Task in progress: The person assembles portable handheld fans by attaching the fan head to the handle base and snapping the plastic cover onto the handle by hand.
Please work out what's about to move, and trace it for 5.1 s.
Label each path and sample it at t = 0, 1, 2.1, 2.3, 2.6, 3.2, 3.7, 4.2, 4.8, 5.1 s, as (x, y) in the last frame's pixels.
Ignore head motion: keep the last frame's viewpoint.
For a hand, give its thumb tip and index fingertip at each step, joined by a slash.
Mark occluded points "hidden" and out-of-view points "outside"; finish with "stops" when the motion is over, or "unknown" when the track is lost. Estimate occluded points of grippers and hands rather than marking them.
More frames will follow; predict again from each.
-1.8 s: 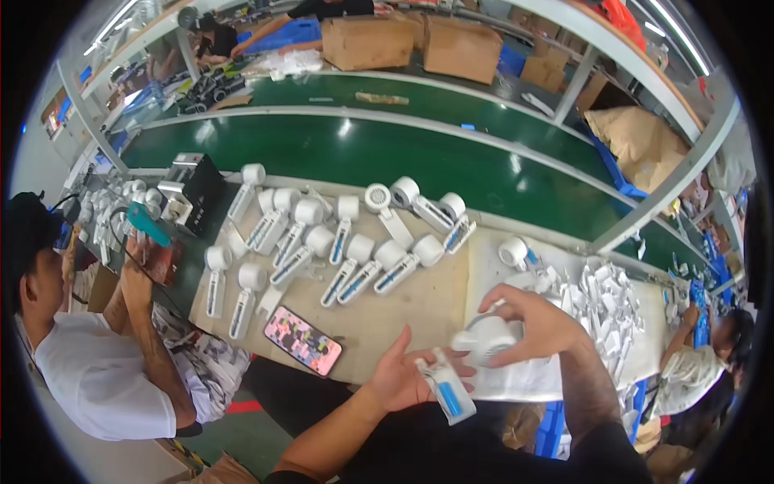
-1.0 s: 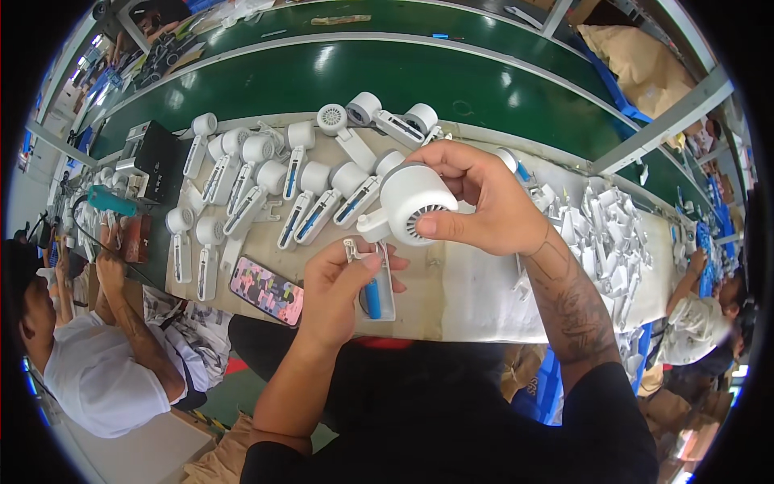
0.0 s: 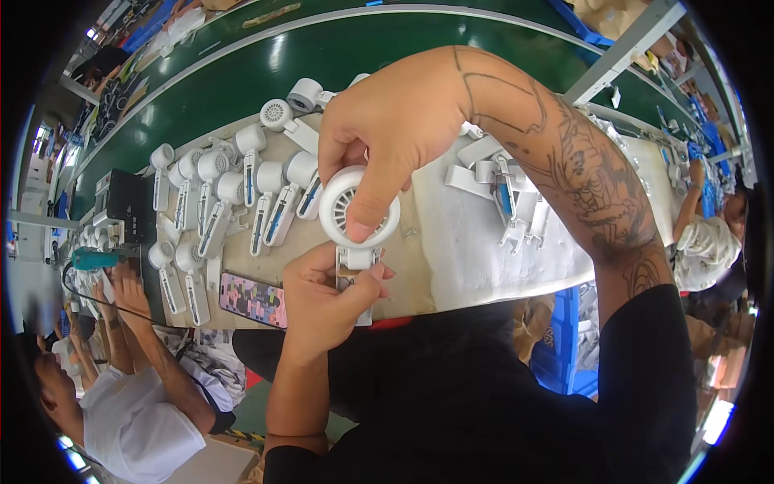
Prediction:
white handheld fan: (359, 224) (325, 287) (254, 242) (249, 248) (218, 267) (243, 266) (244, 231) (263, 224) (235, 228) (229, 235)
white plastic handle cover: hidden (473, 191) (330, 241) (327, 243) (292, 260) (312, 266) (303, 225) (304, 224) (303, 252) (295, 269)
left hand: (376, 264)/(378, 255) (352, 296)/(350, 282) (261, 247)/(282, 215) (266, 252)/(282, 219) (256, 269)/(248, 243) (278, 279)/(275, 248) (271, 236)/(288, 226) (275, 237)/(306, 231) (253, 248)/(269, 229) (242, 267)/(264, 235)
right hand: (362, 242)/(364, 203) (477, 173)/(463, 157) (361, 249)/(364, 230) (355, 249)/(357, 231) (344, 252)/(355, 223) (319, 283)/(317, 269) (313, 255)/(294, 233) (320, 250)/(310, 226) (323, 263)/(322, 235) (307, 291)/(321, 269)

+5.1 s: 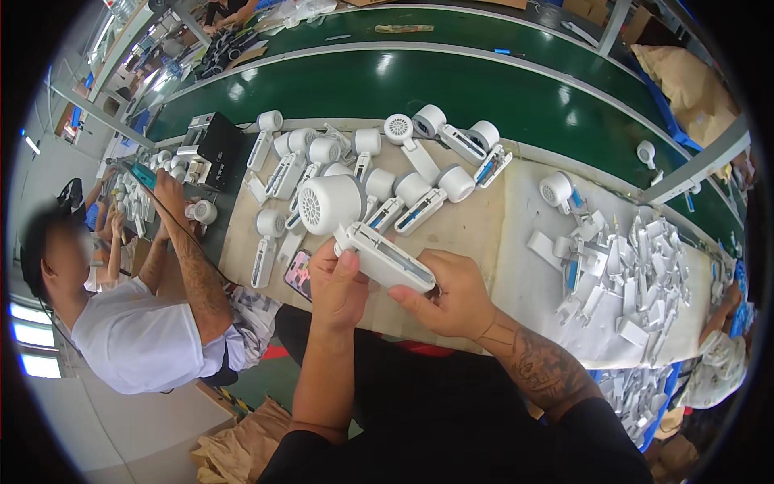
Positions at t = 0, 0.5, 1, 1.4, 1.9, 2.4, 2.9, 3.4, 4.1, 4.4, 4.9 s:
white handheld fan: (342, 218) (350, 202) (363, 195) (362, 200) (322, 224) (295, 175) (235, 211) (233, 219) stops
white handheld fan: (646, 154) (646, 154) (646, 154) (646, 154) (646, 154) (646, 154) (646, 154) (615, 135) (606, 156) (503, 231) (479, 229)
white plastic handle cover: (387, 269) (353, 248) (373, 235) (387, 242) (374, 247) (344, 201) hidden hidden hidden hidden hidden
left hand: (346, 250)/(371, 230) (297, 217)/(338, 204) (325, 195)/(362, 204) (340, 210)/(369, 216) (340, 223)/(353, 231) (326, 173)/(329, 185) (236, 241)/(226, 234) (227, 241)/(219, 243) (329, 207)/(360, 201) (419, 235)/(487, 265) (439, 262)/(456, 256)
right hand: (395, 292)/(411, 277) (369, 278)/(393, 274) (383, 260)/(391, 258) (385, 266)/(391, 260) (372, 263)/(374, 267) (361, 207)/(352, 246) (627, 241)/(626, 248) (617, 141)/(622, 113) (601, 185)/(598, 120) (503, 258)/(498, 192) (480, 257)/(474, 171)

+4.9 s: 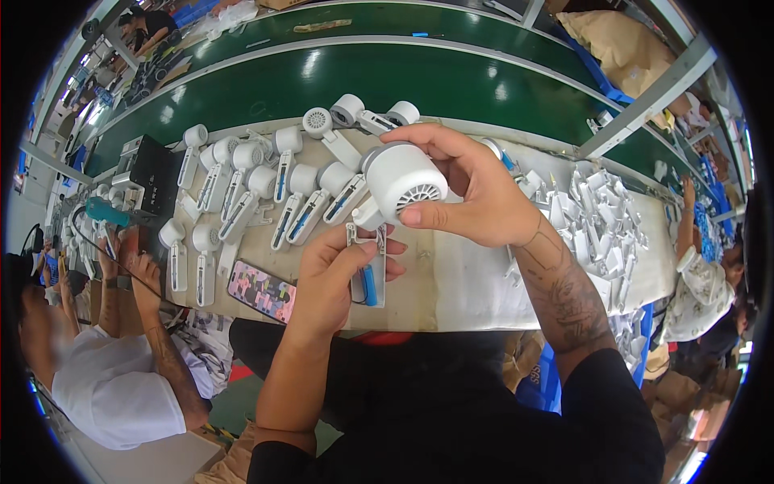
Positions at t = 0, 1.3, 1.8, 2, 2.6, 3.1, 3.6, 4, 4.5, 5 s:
white handheld fan: (397, 194) (326, 290) (333, 277) (330, 272) (305, 217) (293, 224) (288, 236) (133, 193) (151, 196) (176, 181)
white plastic handle cover: hidden hidden (617, 200) (584, 193) (527, 181) (361, 238) (344, 264) (164, 222) hidden hidden
left hand: (370, 240)/(387, 232) (340, 311)/(337, 288) (341, 295)/(346, 279) (335, 288)/(339, 270) (307, 232)/(327, 214) (321, 237)/(327, 209) (314, 256)/(319, 234) (154, 199)/(156, 204) (153, 210)/(142, 209) (229, 253)/(235, 245)
right hand: (406, 223)/(387, 141) (545, 152)/(543, 143) (610, 203)/(619, 192) (579, 200)/(587, 191) (541, 196)/(551, 177) (376, 251)/(387, 243) (356, 285)/(367, 280) (454, 281)/(456, 273) (550, 227)/(555, 216) (534, 232)/(513, 191)

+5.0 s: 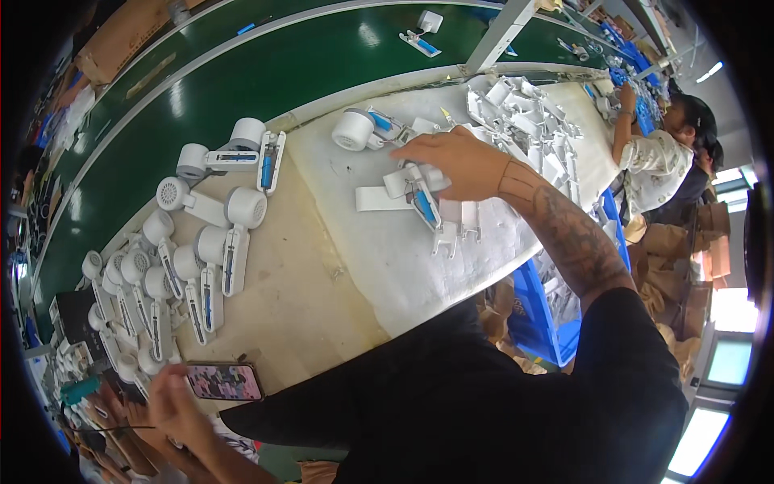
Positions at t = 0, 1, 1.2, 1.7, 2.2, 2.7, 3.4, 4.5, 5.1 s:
white handheld fan: (431, 181) (343, 238) (331, 237) (334, 245) (321, 257) (228, 290) (199, 305) (146, 481) (164, 377)
white plastic handle cover: (381, 198) (381, 198) (381, 198) (381, 198) (381, 198) (381, 198) (284, 297) (172, 442) (221, 365)
left hand: (171, 378)/(171, 366) (307, 290)/(312, 268) (319, 295)/(314, 269) (329, 291)/(330, 276) (349, 296)/(342, 282) (244, 292)/(256, 279) (214, 308)/(218, 280) (166, 471)/(135, 447) (200, 392)/(183, 360)
right hand: (444, 188)/(399, 157) (366, 269)/(336, 199) (351, 257)/(316, 182) (354, 269)/(306, 195) (335, 275)/(321, 242) (379, 185)/(355, 164) (313, 298)/(306, 281) (185, 442)/(166, 413) (242, 397)/(246, 365)

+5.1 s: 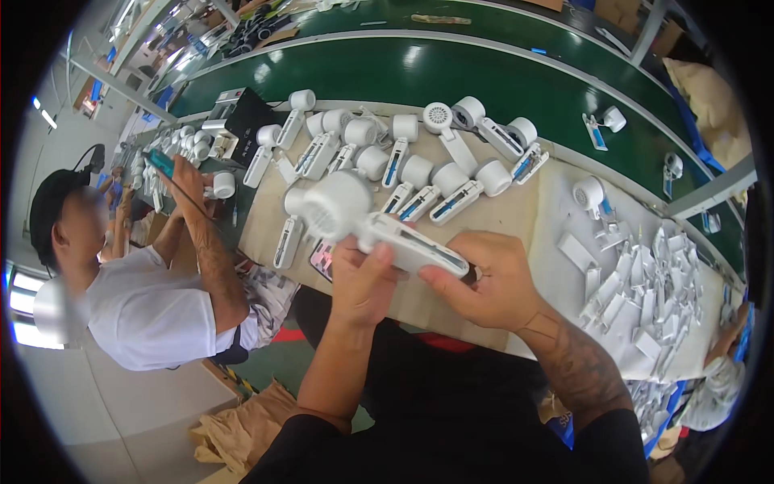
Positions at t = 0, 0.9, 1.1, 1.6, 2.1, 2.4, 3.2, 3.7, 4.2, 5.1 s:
white handheld fan: (351, 215) (243, 190) (264, 200) (283, 187) stops
white handheld fan: (611, 121) (611, 121) (598, 113) (619, 125) (572, 252) (551, 249) (533, 275) (504, 251) (426, 221) (417, 240)
white plastic handle cover: (577, 253) (577, 253) (577, 253) (577, 253) hidden hidden hidden hidden (573, 234) (477, 271)
left hand: (384, 253)/(387, 220) (245, 217)/(238, 208) (267, 225)/(253, 217) (278, 209)/(258, 197) (485, 237)/(533, 267) (500, 267)/(511, 265) (518, 314)/(521, 296) (500, 274)/(503, 266) (445, 234)/(452, 222) (454, 266)/(450, 241)
right hand: (426, 286)/(446, 269) (608, 152)/(607, 143) (618, 131)/(606, 99) (627, 142)/(622, 108) (568, 278)/(565, 214) (544, 269)/(548, 205) (530, 287)/(517, 255) (551, 243)/(545, 216) (571, 239)/(577, 226) (485, 287)/(486, 286)

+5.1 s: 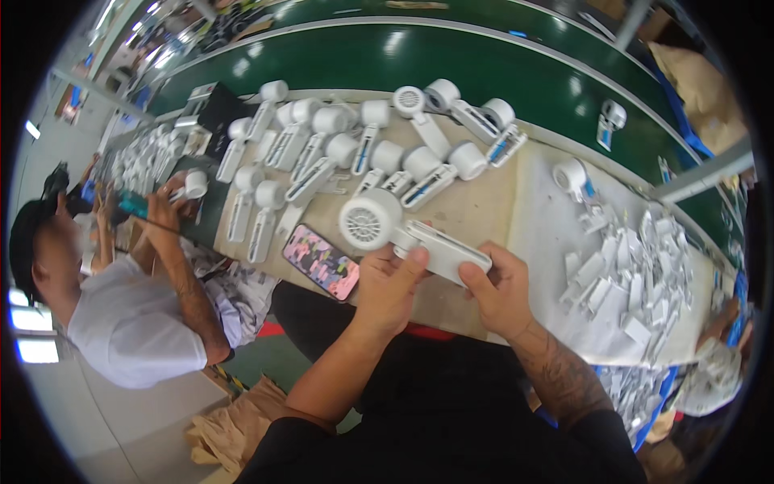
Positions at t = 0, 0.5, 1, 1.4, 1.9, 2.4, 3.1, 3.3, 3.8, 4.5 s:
white handheld fan: (383, 227) (190, 185) (217, 200) (223, 199) (223, 199) (223, 199) (223, 199) (223, 199) (223, 199) hidden
white handheld fan: (611, 119) (611, 119) (611, 119) (603, 107) (605, 137) (481, 243) (488, 211) (484, 213) (478, 240) (412, 215)
white plastic handle cover: (445, 258) (205, 223) hidden hidden hidden hidden hidden hidden hidden hidden
left hand: (422, 253)/(418, 227) (208, 207)/(198, 205) (209, 216)/(203, 205) (303, 294)/(304, 288) (478, 201)/(487, 189) (455, 239)/(460, 227) (448, 241)/(448, 231) (446, 240)/(445, 232) (468, 281)/(469, 264) (416, 237)/(424, 231)
right hand: (457, 274)/(459, 273) (501, 303)/(505, 297) (618, 148)/(617, 139) (591, 112)/(597, 89) (586, 162)/(606, 110) (497, 219)/(486, 208) (491, 243)/(488, 168) (487, 247)/(482, 164) (470, 253)/(458, 212) (604, 282)/(591, 266)

